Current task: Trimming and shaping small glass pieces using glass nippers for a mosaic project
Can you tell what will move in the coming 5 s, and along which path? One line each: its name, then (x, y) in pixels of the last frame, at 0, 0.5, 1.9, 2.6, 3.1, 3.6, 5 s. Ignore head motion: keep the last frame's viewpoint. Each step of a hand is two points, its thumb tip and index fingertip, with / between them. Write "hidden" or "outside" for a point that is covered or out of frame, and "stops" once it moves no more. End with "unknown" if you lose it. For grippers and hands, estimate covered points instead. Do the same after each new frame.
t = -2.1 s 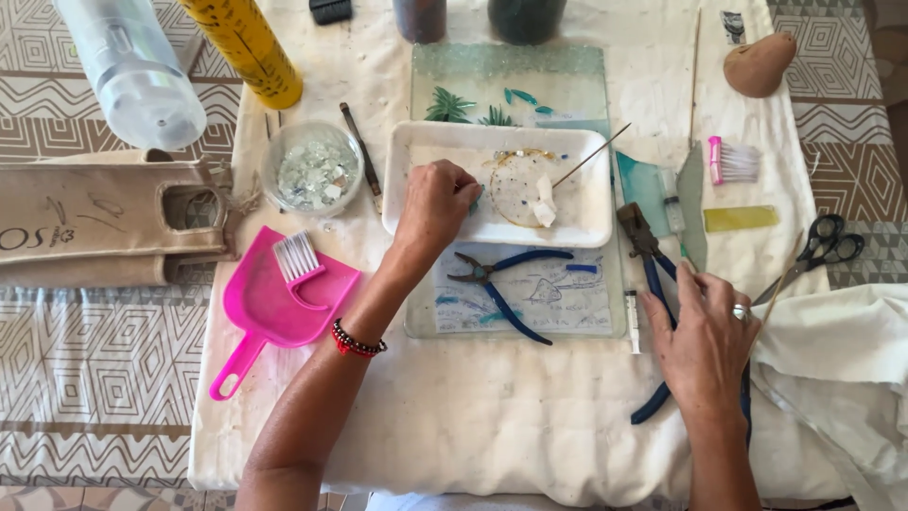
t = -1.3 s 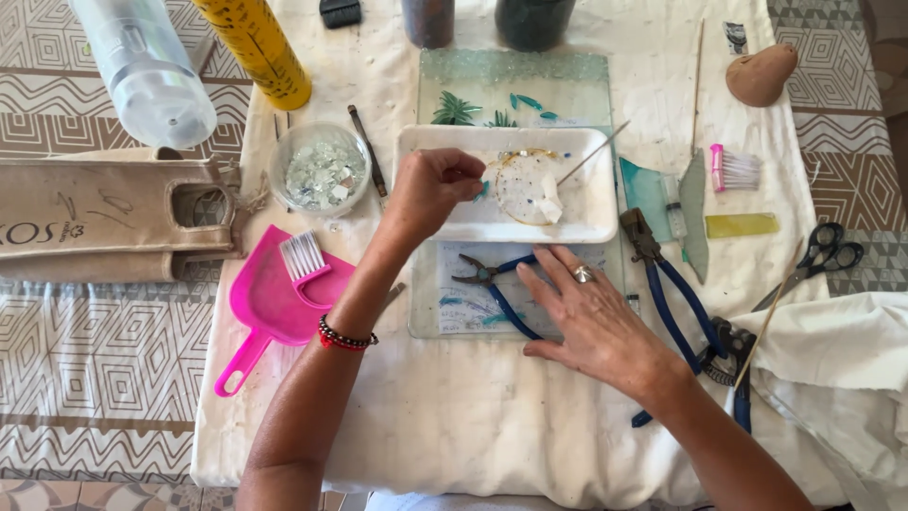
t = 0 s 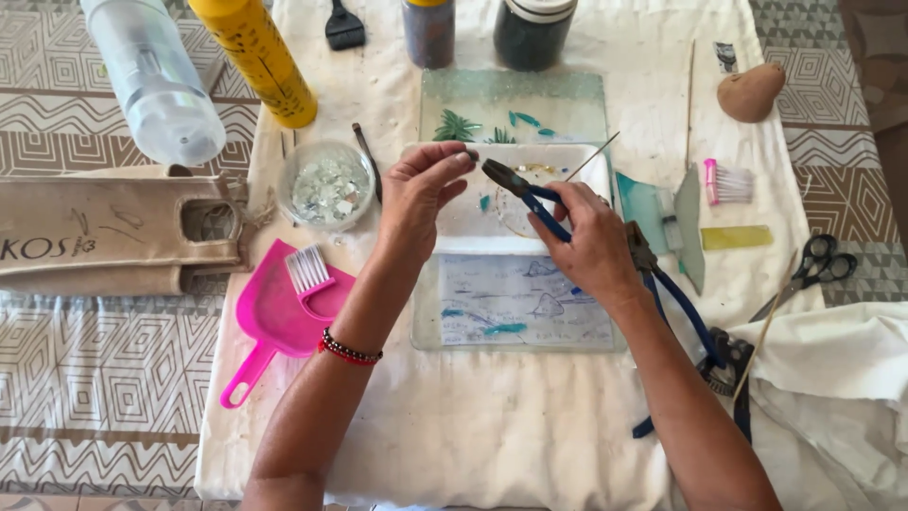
small teal glass piece: (472, 155) (480, 163) (479, 167) (480, 166) (489, 168) (494, 168) (486, 171)
left hand: (468, 156)/(463, 145) (475, 163)/(471, 151) (473, 163)/(470, 156) (476, 163)/(474, 149) (487, 177)/(487, 158) (491, 177)/(489, 160) (481, 175)/(487, 158)
right hand: (528, 214)/(541, 193) (534, 215)/(542, 187) (553, 231)/(540, 201) (561, 230)/(555, 179) (564, 229)/(555, 178) (566, 226)/(551, 185) (552, 216)/(551, 187)

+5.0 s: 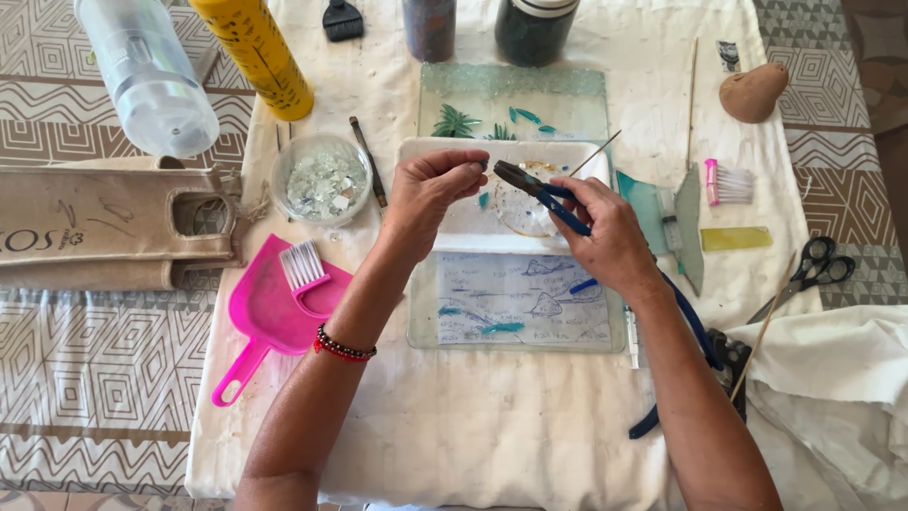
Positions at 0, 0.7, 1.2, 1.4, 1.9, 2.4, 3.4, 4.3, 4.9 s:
right hand: (550, 211)/(549, 182) (551, 214)/(542, 182) (557, 211)/(541, 182) (552, 215)/(532, 189) (548, 210)/(541, 182) (541, 211)/(536, 183) (542, 215)/(527, 200) (541, 212)/(531, 199) (540, 212)/(530, 208)

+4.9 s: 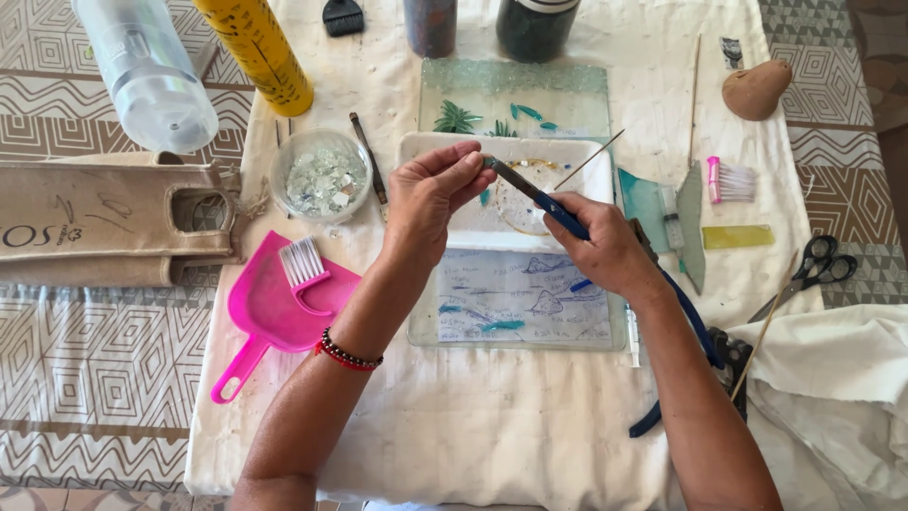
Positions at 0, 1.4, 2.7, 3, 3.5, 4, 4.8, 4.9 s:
small blue-handled glass nippers: (542, 200) (607, 160) (592, 167) (583, 173) (558, 186) (553, 191) (554, 199) (554, 198)
small teal glass piece: (488, 162) (507, 112) stops
small teal glass piece: (485, 197) (485, 197) (501, 171) (502, 164) (505, 151) (508, 155) (505, 163) (503, 162)
left hand: (476, 158)/(476, 145) (492, 112)/(488, 91) (504, 190)/(505, 163) (490, 140)/(486, 131) (501, 145)/(496, 137) (504, 149)/(500, 141) stops
right hand: (544, 212)/(533, 208) (599, 184)/(596, 170) (587, 191)/(590, 174) (581, 188)/(590, 168) (571, 205)/(571, 174) (567, 206)/(566, 171) (559, 210)/(552, 190) (560, 210)/(554, 189)

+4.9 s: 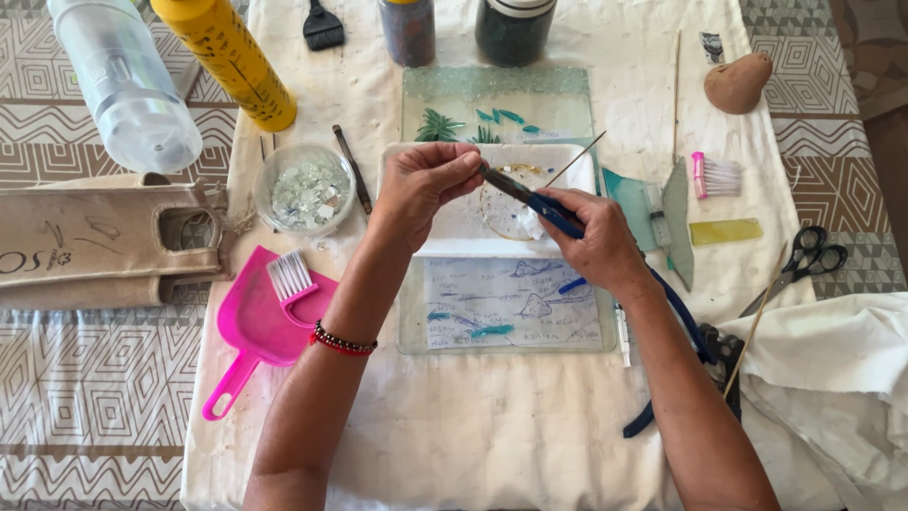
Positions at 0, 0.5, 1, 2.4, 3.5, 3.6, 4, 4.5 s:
right hand: (540, 212)/(534, 191) (550, 198)/(551, 176) (549, 198)/(553, 174) (546, 208)/(546, 174) (544, 208)/(546, 176) (544, 205)/(544, 174) (544, 206)/(539, 181) (543, 207)/(538, 185)

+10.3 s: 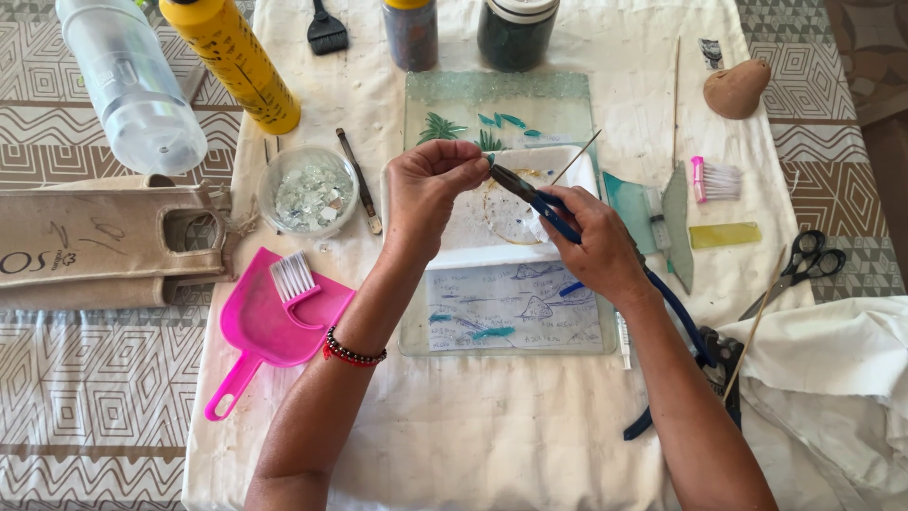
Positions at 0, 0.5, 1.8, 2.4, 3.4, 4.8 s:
small teal glass piece: (490, 159) (489, 161) (476, 149) (475, 146) (489, 168) (478, 159)
left hand: (489, 163)/(478, 151) (487, 165)/(476, 155) (480, 157)/(466, 139) (481, 156)/(474, 130) (485, 170)/(474, 158) (478, 161)/(468, 144)

